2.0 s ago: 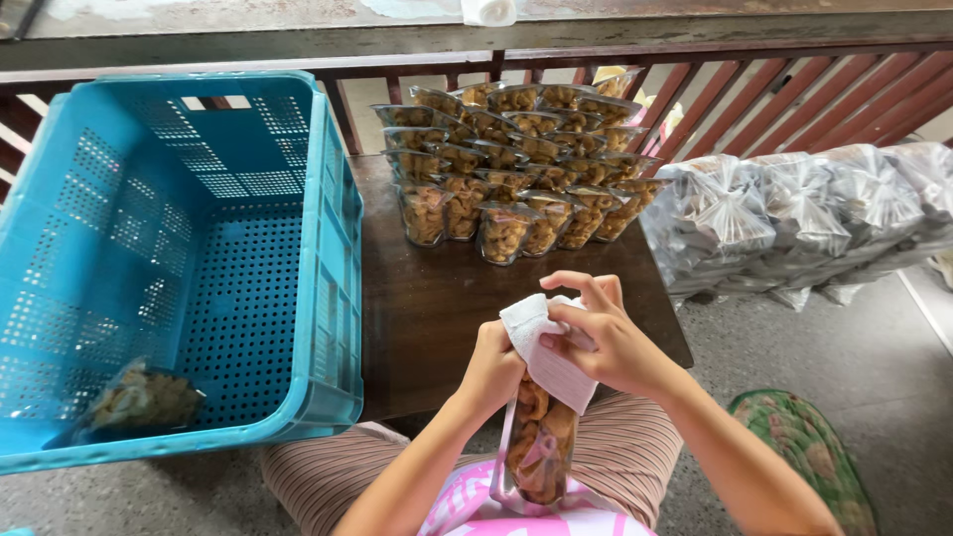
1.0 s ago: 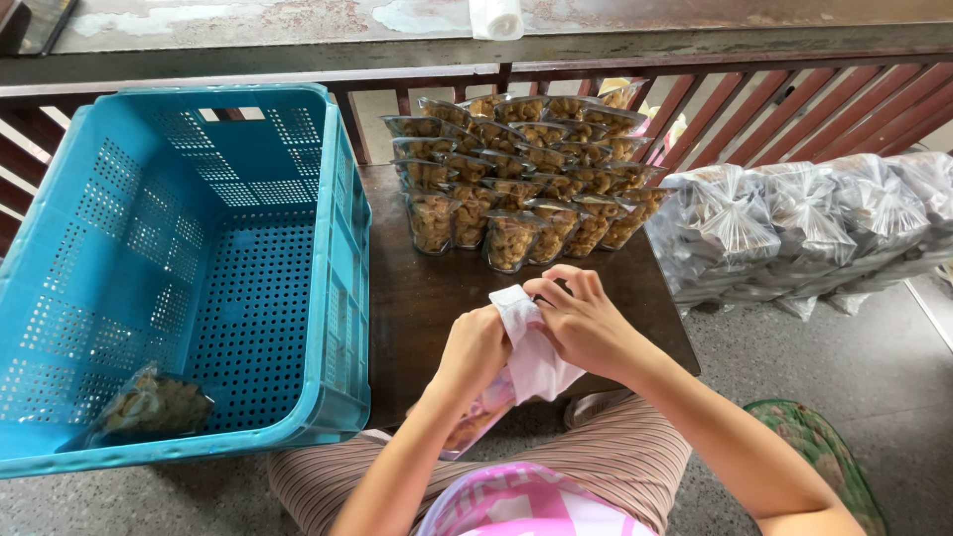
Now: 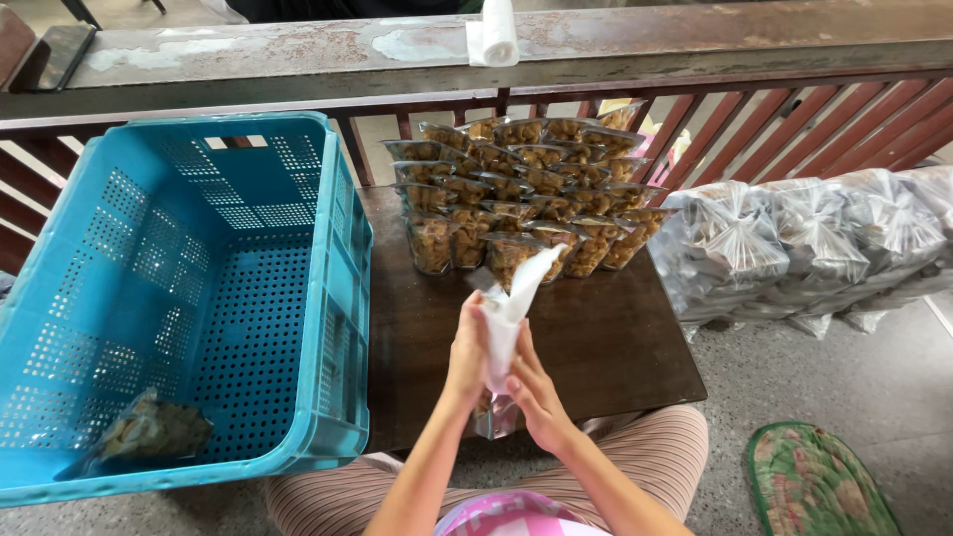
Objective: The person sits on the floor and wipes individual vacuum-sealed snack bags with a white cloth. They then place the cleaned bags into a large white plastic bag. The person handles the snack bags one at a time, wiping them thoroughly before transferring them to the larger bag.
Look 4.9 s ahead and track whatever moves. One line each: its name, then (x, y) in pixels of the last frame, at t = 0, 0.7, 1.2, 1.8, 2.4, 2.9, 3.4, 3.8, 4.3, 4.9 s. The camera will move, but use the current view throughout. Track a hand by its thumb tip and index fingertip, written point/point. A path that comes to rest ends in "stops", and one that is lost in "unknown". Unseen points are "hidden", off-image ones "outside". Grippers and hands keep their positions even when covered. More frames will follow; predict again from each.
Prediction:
clear snack pouch with silver back: (494, 357) (458, 320) (443, 299) (468, 320) (487, 322) (477, 304) (470, 272) (463, 257) stops
clear snack pouch with silver back: (153, 430) (153, 430) (153, 430) (153, 430) (153, 430) (153, 430) (153, 430) (153, 430) (153, 430) (173, 419)
white cloth: (509, 313) (486, 323) (497, 332) (513, 350) (500, 319) (517, 355) (495, 337) (496, 336) (304, 315) (252, 349)
left hand: (478, 311)/(488, 292) (423, 316)/(473, 291) (427, 291)/(440, 277) (413, 300)/(425, 282) (462, 327)/(470, 283) (438, 251)/(453, 243) (446, 247)/(448, 234) (484, 288)/(473, 270) (236, 262)/(227, 262) (108, 421)/(95, 429)
right hand: (512, 373)/(503, 331) (482, 347)/(515, 297) (488, 369)/(514, 318) (502, 420)/(495, 379) (481, 356)/(516, 302) (536, 334)/(540, 312) (479, 290)/(484, 267) (512, 296)/(501, 289) (338, 377)/(337, 290) (185, 279)/(168, 308)

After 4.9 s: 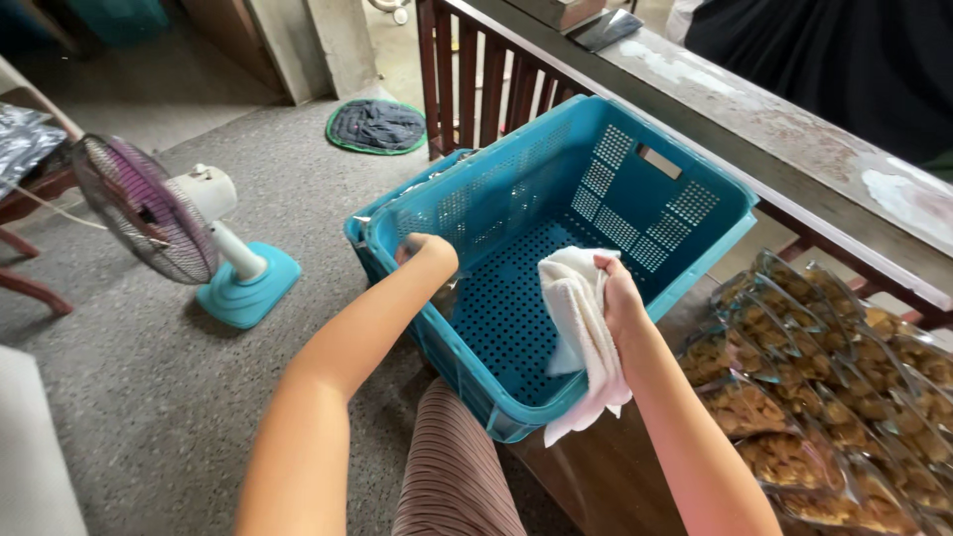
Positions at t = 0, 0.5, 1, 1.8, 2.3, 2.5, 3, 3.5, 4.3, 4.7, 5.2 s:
clear snack pouch with silver back: (444, 289) (621, 288) outside outside outside outside outside outside outside outside outside
white cloth: (581, 335) (671, 391) outside outside outside outside outside outside outside outside outside
left hand: (441, 270)/(431, 266) (653, 332)/(647, 312) outside outside outside outside outside outside outside outside outside
right hand: (596, 251)/(564, 257) (734, 443)/(712, 346) outside outside outside outside outside outside outside outside outside

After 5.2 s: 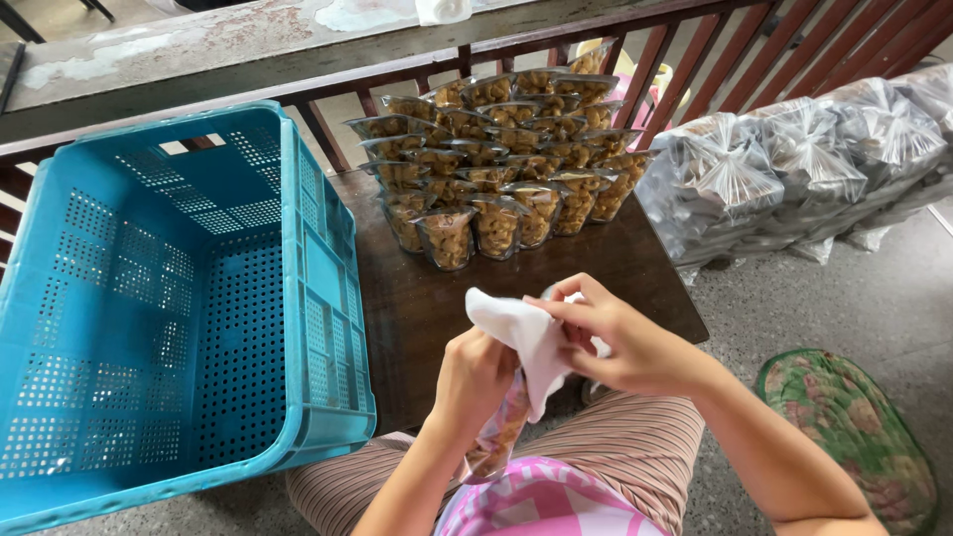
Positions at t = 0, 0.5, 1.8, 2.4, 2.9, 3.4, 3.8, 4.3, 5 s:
clear snack pouch with silver back: (499, 421) (496, 407) (479, 325) (465, 312) (445, 286) (483, 284) (431, 275) (408, 279) (486, 247)
white cloth: (529, 337) (545, 347) (485, 307) (500, 349) (504, 355) (505, 349) (491, 383) (510, 340) (509, 353)
left hand: (516, 345)/(516, 336) (500, 322)/(507, 315) (454, 323)/(492, 295) (448, 298)/(449, 271) (447, 310)/(438, 279) (485, 350)/(489, 277) (418, 298)/(418, 278) (388, 314)/(393, 290) (403, 256)/(403, 244)
right hand: (555, 367)/(532, 320) (565, 343)/(556, 318) (492, 304)/(505, 234) (497, 351)/(484, 313) (488, 332)/(479, 281) (499, 318)/(516, 251) (484, 374)/(505, 307) (536, 318)/(519, 298) (525, 310)/(547, 276)

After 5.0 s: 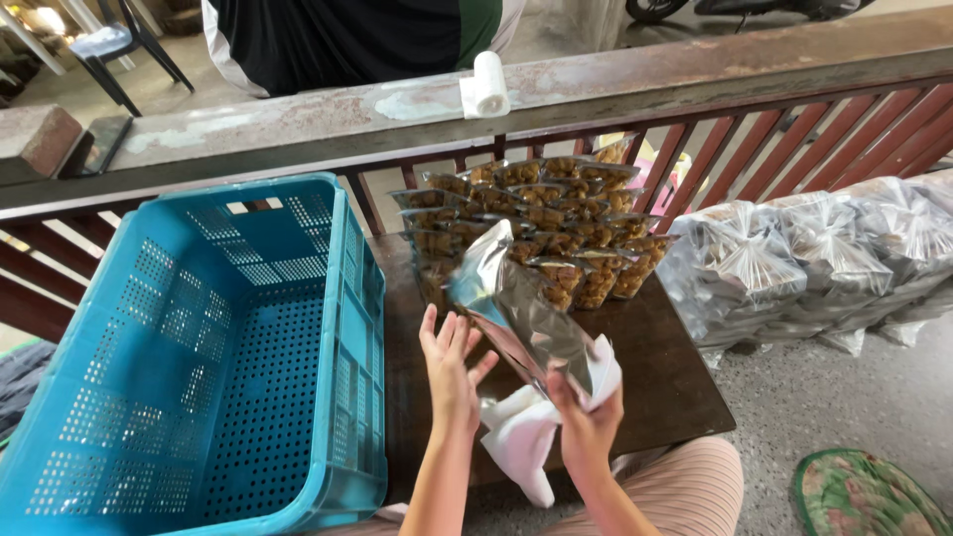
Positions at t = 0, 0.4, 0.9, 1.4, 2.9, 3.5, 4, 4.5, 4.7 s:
clear snack pouch with silver back: (521, 316) (488, 352) (474, 299) (485, 343) (442, 376) (433, 334) (441, 316) stops
white cloth: (539, 420) (563, 425) (493, 349) (488, 328) (492, 435) (496, 427) (491, 418) (364, 405) (235, 393)
left hand: (445, 320)/(443, 309) (409, 329)/(485, 308) (447, 347)/(485, 317) (455, 365)/(481, 319) (407, 375)/(427, 329) (441, 330)/(420, 320) (457, 336)/(403, 309) (331, 380)/(307, 353) (208, 371)/(114, 350)
right hand: (556, 378)/(577, 347) (564, 373)/(577, 348) (486, 460)/(451, 389) (496, 341)/(500, 293) (492, 411)/(503, 354) (472, 380)/(477, 326) (517, 381)/(510, 370) (381, 471)/(413, 388) (353, 462)/(337, 433)

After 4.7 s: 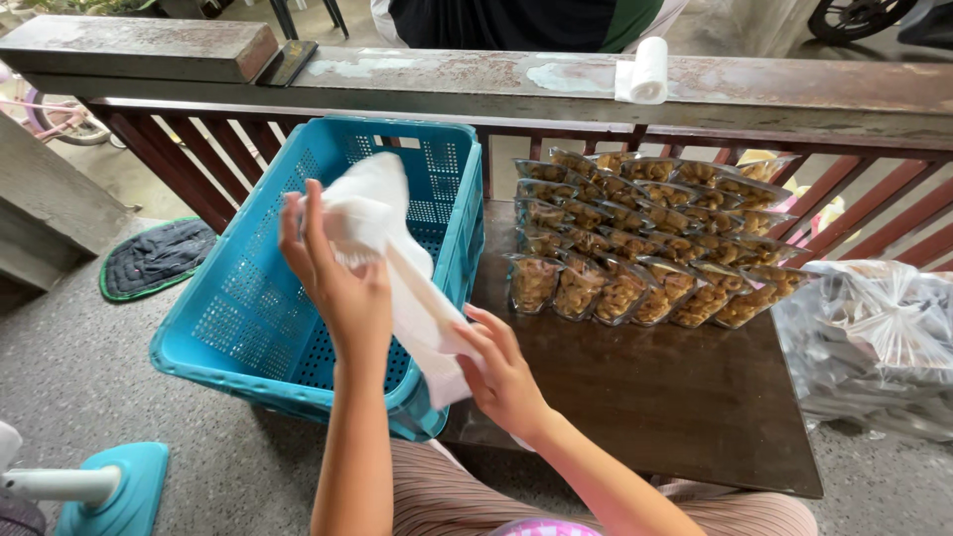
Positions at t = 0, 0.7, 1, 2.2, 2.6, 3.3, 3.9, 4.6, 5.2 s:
white cloth: (395, 268) (577, 326) (742, 389) (771, 394) (761, 409) stops
roll of white plastic bags: (648, 71) (648, 71) (648, 71) (702, 72) (698, 290) (709, 397) (670, 431) (679, 415) (708, 405)
translucent white plastic bag: hidden hidden hidden hidden hidden hidden (612, 373) (585, 353) (579, 331)
left hand: (383, 241)/(328, 197) (586, 371)/(585, 325) (664, 426)/(667, 398) (692, 77)/(676, 99) (677, 320)/(661, 293) (704, 444)/(687, 388) (579, 381)/(605, 379) (628, 400)/(632, 398) (616, 392)/(644, 351)
right hand: (460, 366)/(460, 334) (628, 348)/(643, 323) (743, 377)/(854, 371) (713, 375)/(727, 353) (724, 364)/(728, 348) (693, 407)/(695, 388) (672, 418)/(649, 399) (717, 403)/(673, 381) (716, 411)/(684, 387)

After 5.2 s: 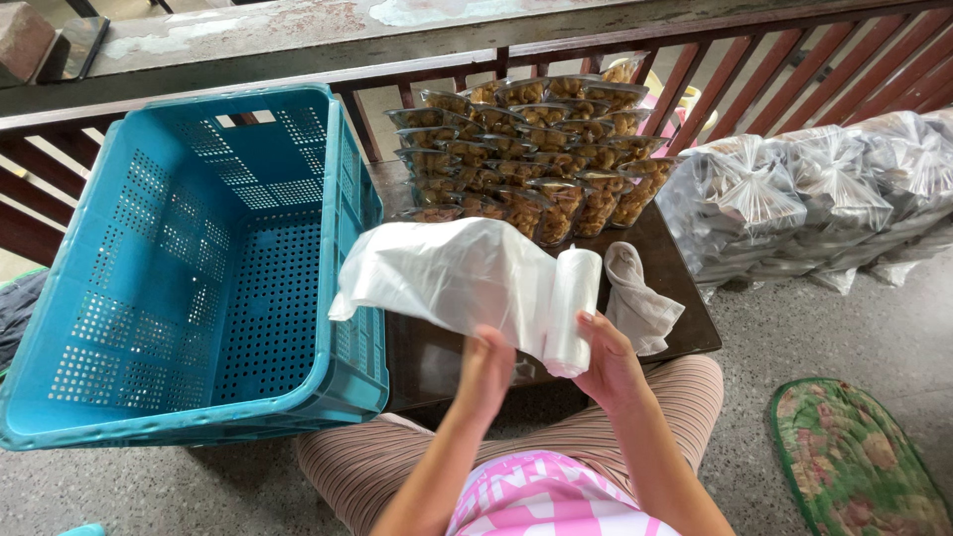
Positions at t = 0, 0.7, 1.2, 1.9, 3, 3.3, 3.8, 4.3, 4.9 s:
roll of white plastic bags: (572, 311) (595, 310) (583, 327) (609, 320) (609, 346) (616, 365) (748, 317) (600, 253) outside
translucent white plastic bag: (444, 277) (504, 297) (485, 297) (473, 298) (441, 327) (441, 326) (445, 330) (458, 311) (421, 260)
left hand: (483, 324)/(513, 279) (470, 328)/(505, 289) (428, 317)/(441, 278) (442, 320)/(469, 297) (563, 326)/(559, 298) (566, 319)/(563, 318) (498, 295)/(497, 301) (491, 245)/(486, 257) (475, 225)/(487, 236)
right hand: (584, 315)/(558, 301) (604, 308)/(577, 300) (606, 312)/(571, 306) (633, 313)/(595, 301) (597, 331)/(599, 302) (606, 341)/(602, 324) (734, 273)/(751, 270) (631, 234)/(609, 222) outside

